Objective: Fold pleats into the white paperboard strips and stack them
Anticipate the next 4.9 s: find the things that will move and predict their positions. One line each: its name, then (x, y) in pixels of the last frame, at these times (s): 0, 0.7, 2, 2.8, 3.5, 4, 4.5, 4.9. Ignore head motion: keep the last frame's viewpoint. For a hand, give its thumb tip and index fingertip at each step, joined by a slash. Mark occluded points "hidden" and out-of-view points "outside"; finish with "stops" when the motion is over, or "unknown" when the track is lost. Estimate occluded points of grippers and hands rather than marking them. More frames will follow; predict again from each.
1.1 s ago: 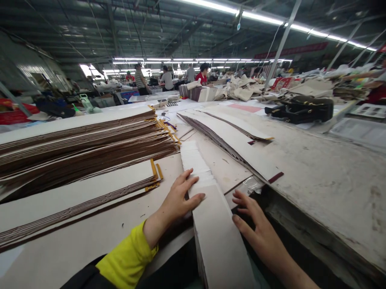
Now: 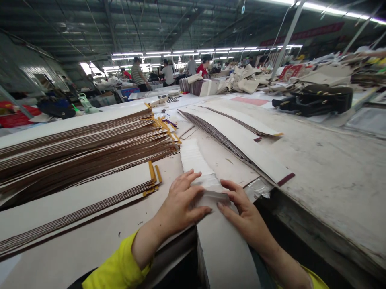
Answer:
fanned stack of white paperboard strips: (214, 213) (216, 215) (215, 216) (211, 214) (205, 212) (204, 213) (208, 214) (209, 216)
left hand: (209, 211)/(205, 193) (215, 196)/(223, 188) (215, 200)/(215, 197) (199, 206)/(202, 203) (185, 213)/(194, 204) (188, 192)/(191, 191) (196, 182)/(196, 188) (210, 190)/(216, 183)
right hand: (220, 204)/(217, 197) (225, 204)/(227, 187) (224, 202)/(215, 185) (213, 204)/(207, 200) (201, 211)/(195, 200) (203, 210)/(196, 200) (206, 212)/(200, 199) (210, 213)/(202, 202)

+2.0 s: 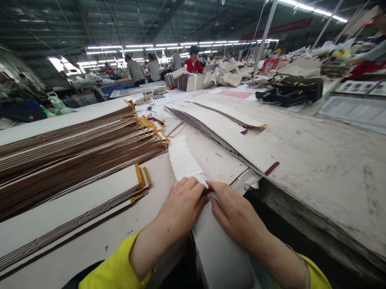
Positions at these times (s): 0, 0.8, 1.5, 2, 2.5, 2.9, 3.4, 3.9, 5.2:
fanned stack of white paperboard strips: (206, 215) (203, 214) (196, 213) (196, 214) (199, 214) (200, 216) (201, 215) (203, 212) (198, 213)
left hand: (205, 198)/(205, 196) (190, 207)/(193, 203) (175, 216)/(185, 205) (178, 194)/(181, 192) (185, 183)/(186, 188) (200, 189)/(206, 181) (201, 188)/(207, 190) (202, 193)/(209, 194) (189, 204)/(188, 200)
right hand: (215, 200)/(204, 183) (204, 203)/(198, 200) (192, 212)/(186, 201) (194, 212)/(186, 201) (197, 213)/(190, 200) (200, 213)/(192, 202) (203, 214)/(195, 205) (210, 203)/(202, 198) (195, 197)/(191, 198)

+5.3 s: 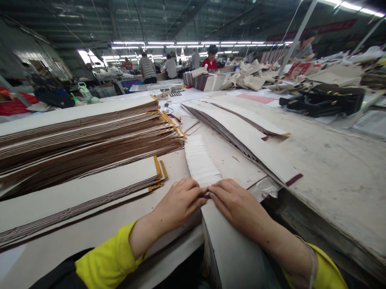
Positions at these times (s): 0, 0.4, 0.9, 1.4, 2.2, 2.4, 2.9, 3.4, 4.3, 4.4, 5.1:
left hand: (206, 201)/(206, 196) (192, 200)/(200, 197) (198, 182)/(197, 184) (217, 182)/(219, 174) (220, 184)/(222, 189) (220, 188)/(224, 189) (205, 192)/(206, 183) (205, 193)/(205, 192) (193, 198)/(200, 189) (192, 192)/(198, 191) (199, 174)/(201, 178)
right hand: (214, 195)/(209, 195) (207, 201)/(199, 196) (209, 202)/(200, 194) (213, 206)/(205, 194) (219, 205)/(211, 200) (226, 192)/(223, 177) (219, 188)/(211, 174) (212, 189)/(208, 191) (204, 192)/(200, 192) (204, 192)/(199, 191) (209, 199)/(201, 189)

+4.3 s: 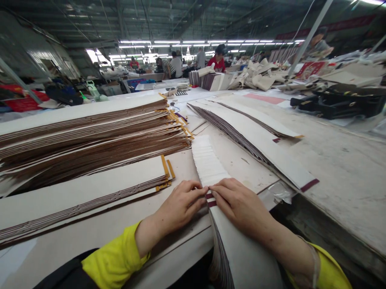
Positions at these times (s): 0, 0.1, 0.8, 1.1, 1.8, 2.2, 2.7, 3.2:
left hand: (203, 200)/(210, 191) (202, 194)/(208, 192) (210, 175)/(211, 180) (225, 178)/(223, 173) (230, 181)/(232, 182) (227, 182)/(230, 186) (216, 191)/(214, 181) (216, 192)/(215, 189)
right hand: (215, 194)/(210, 194) (215, 194)/(209, 192) (221, 202)/(212, 191) (223, 204)/(213, 193) (229, 205)/(229, 196) (229, 197)/(235, 168) (227, 188)/(220, 177) (221, 189)/(217, 191)

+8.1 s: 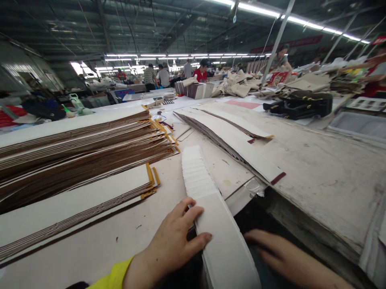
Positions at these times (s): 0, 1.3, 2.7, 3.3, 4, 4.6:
left hand: (206, 237)/(203, 212) (213, 198)/(215, 192) (211, 201)/(218, 194) (203, 205)/(203, 197) (201, 207)/(201, 203) (194, 210)/(193, 205)
right hand: (255, 235)/(246, 231) (212, 228)/(205, 226) (224, 202)/(221, 186) (214, 202)/(210, 192) (205, 203)/(204, 204) (199, 206)/(196, 206)

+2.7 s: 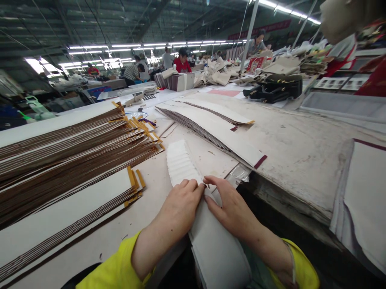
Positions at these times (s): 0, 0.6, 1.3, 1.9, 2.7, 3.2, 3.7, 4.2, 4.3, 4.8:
fanned stack of white paperboard strips: (204, 218) (201, 220) (198, 219) (197, 220) (196, 220) (199, 220) stops
left hand: (198, 197)/(205, 189) (191, 203)/(190, 194) (187, 205)/(188, 201) (181, 210)/(181, 204) (171, 191)/(177, 189) (178, 190)/(176, 192) (178, 171)/(175, 180) (175, 187)/(178, 201) (175, 188)/(180, 201) (179, 192)/(183, 203)
right hand: (210, 196)/(206, 180) (201, 197)/(197, 188) (192, 200)/(192, 201) (186, 205)/(184, 205) (191, 207)/(183, 199) (192, 208)/(184, 199) (193, 207)/(185, 199) (189, 209)/(184, 197) (192, 207)/(182, 195) (193, 204)/(185, 202)

